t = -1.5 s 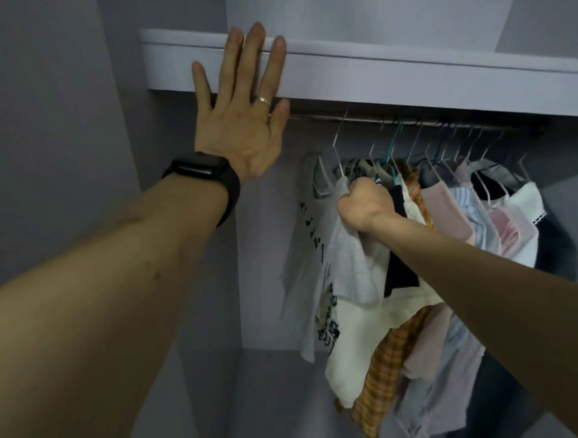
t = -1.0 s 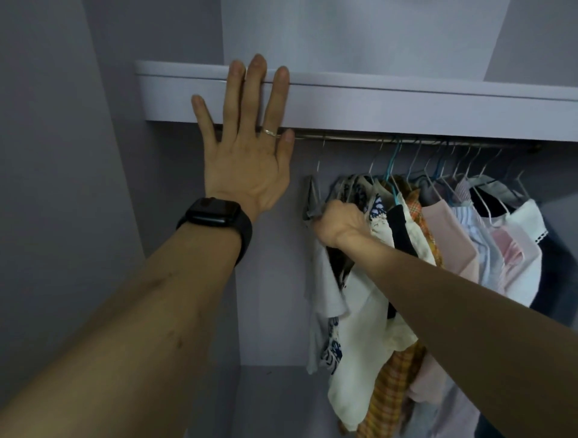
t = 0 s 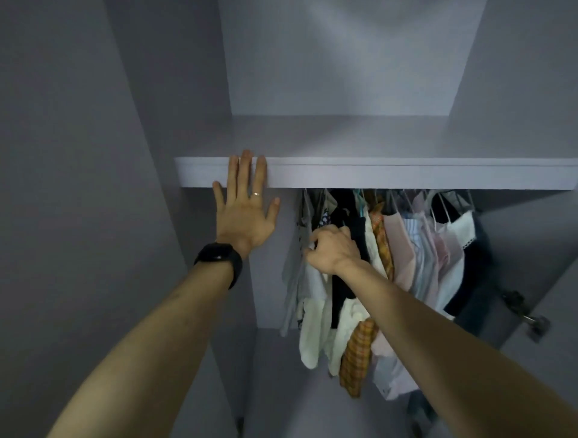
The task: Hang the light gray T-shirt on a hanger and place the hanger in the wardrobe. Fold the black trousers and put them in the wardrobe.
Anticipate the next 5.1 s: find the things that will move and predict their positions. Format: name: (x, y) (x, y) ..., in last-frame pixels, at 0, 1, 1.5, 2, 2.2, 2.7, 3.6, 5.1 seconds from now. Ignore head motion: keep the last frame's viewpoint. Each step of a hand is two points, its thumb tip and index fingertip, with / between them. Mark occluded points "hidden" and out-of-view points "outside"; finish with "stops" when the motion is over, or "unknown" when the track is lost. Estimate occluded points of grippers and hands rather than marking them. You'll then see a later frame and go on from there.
cream top with dark print on a hanger: (315, 312) (341, 349) hidden hidden hidden hidden hidden hidden
left hand: (275, 196)/(257, 157) outside unknown
right hand: (307, 249)/(311, 239) outside unknown

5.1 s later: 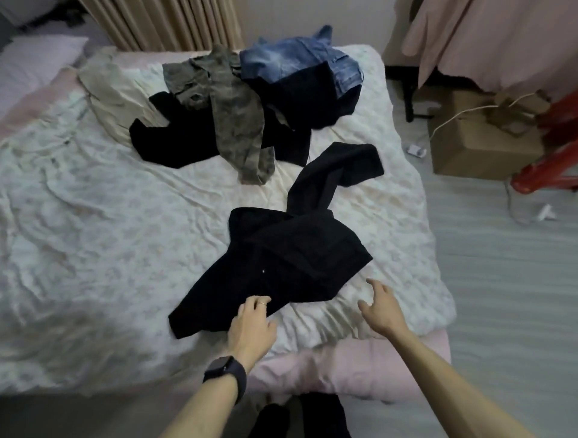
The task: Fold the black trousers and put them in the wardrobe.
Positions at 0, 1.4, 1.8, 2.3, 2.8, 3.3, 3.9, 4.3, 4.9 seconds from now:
black trousers: (284, 253) (221, 219) (190, 322) outside outside outside hidden hidden hidden
left hand: (273, 315)/(268, 295) (138, 157)/(143, 127) (77, 323)/(128, 257) outside/(246, 398) outside outside unknown
right hand: (361, 302)/(367, 280) (315, 76)/(327, 70) (364, 155)/(382, 121) outside/(571, 204) unknown

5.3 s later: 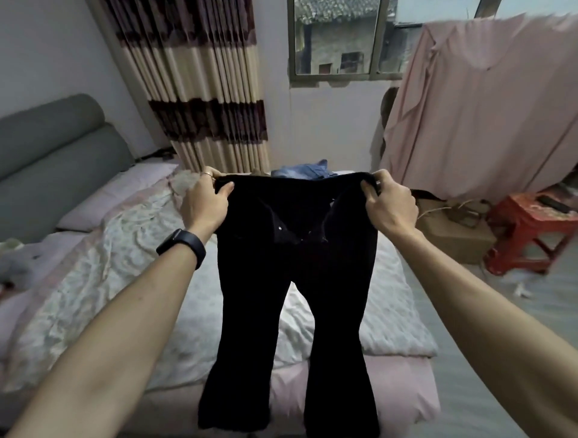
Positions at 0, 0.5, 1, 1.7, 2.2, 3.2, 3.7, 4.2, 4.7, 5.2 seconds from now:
black trousers: (294, 266) (290, 234) (294, 247) (297, 274) (297, 274) (300, 279) (302, 288) (304, 289) (278, 297) (274, 291)
left hand: (231, 181)/(223, 182) (258, 186)/(254, 186) (275, 208)/(272, 204) (290, 244)/(289, 236) (309, 319)/(307, 320) (307, 385)/(300, 382) (376, 373)/(359, 376) (364, 380)/(355, 378) (252, 398)/(254, 388) (208, 398)/(210, 395)
right hand: (364, 181)/(371, 181) (336, 190)/(339, 194) (319, 217)/(325, 210) (306, 246)/(312, 239) (350, 324)/(351, 327) (368, 376)/(371, 381) (352, 317)/(359, 319) (351, 320)/(359, 324) (282, 311)/(286, 311) (245, 312)/(250, 310)

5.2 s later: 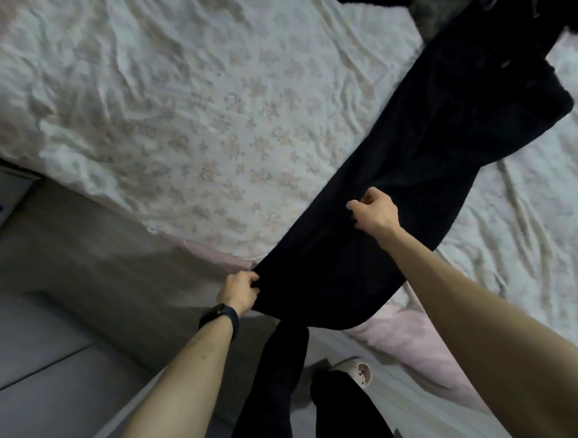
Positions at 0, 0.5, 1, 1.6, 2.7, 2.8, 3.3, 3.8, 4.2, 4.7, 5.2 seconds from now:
black trousers: (411, 181) (410, 165) (409, 175) (446, 136) (440, 99) (440, 98) (452, 97) (437, 97) (435, 120) (422, 132) (423, 137)
left hand: (257, 288)/(260, 282) (277, 267)/(275, 263) (366, 188)/(360, 170) (421, 180)/(430, 157) (451, 21)/(445, 34) (454, 25)/(449, 39) (462, 28)/(450, 43) (432, 29)/(422, 1) (462, 118)/(434, 117) (441, 116)/(433, 119) (427, 127)/(432, 103)
right hand: (351, 203)/(362, 207) (341, 194)/(343, 192) (437, 163)/(448, 175) (532, 107)/(530, 113) (505, 47)/(490, 62) (503, 42)/(494, 59) (519, 19)/(511, 43) (499, 86)/(490, 94) (463, 129)/(446, 134) (453, 124)/(443, 138) (479, 139)/(472, 152)

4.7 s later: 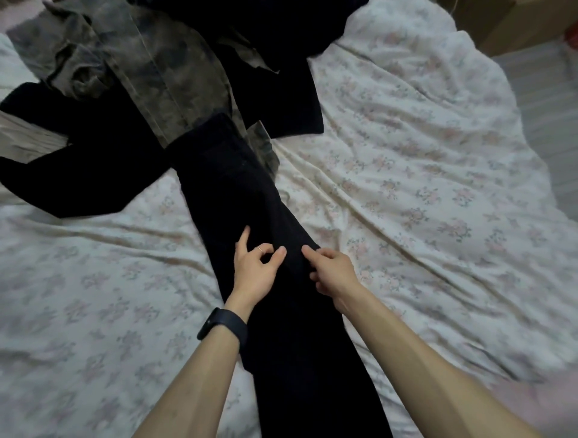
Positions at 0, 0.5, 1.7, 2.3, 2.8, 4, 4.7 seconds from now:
black trousers: (284, 294) (290, 289) (287, 320) (313, 414) outside (310, 386) (325, 431)
left hand: (287, 247)/(284, 255) (287, 256)/(271, 229) (266, 433)/(259, 421) outside outside outside outside
right hand: (303, 246)/(308, 264) (337, 232)/(342, 243) (358, 406)/(371, 381) outside outside outside outside

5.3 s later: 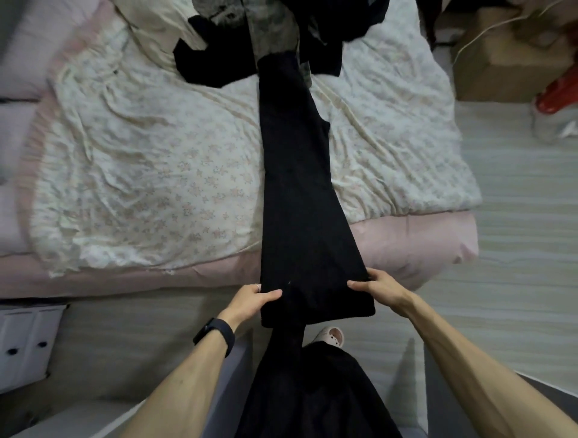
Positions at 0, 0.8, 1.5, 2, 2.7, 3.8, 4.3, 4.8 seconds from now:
black trousers: (300, 194) (301, 200) (296, 195) (302, 209) (296, 167) (288, 120) (291, 116) (291, 124)
left hand: (281, 291)/(280, 291) (261, 299)/(267, 310) (257, 294)/(249, 319) (262, 326)/(259, 344) (258, 206)/(252, 201) (248, 78)/(247, 84) (253, 69)/(250, 68) (285, 104)/(282, 90)
right hand: (350, 286)/(346, 279) (355, 290)/(358, 292) (367, 278)/(363, 300) (364, 303)/(370, 328) (344, 190)/(343, 190) (310, 61)/(313, 70) (309, 60)/(314, 64) (291, 102)/(291, 87)

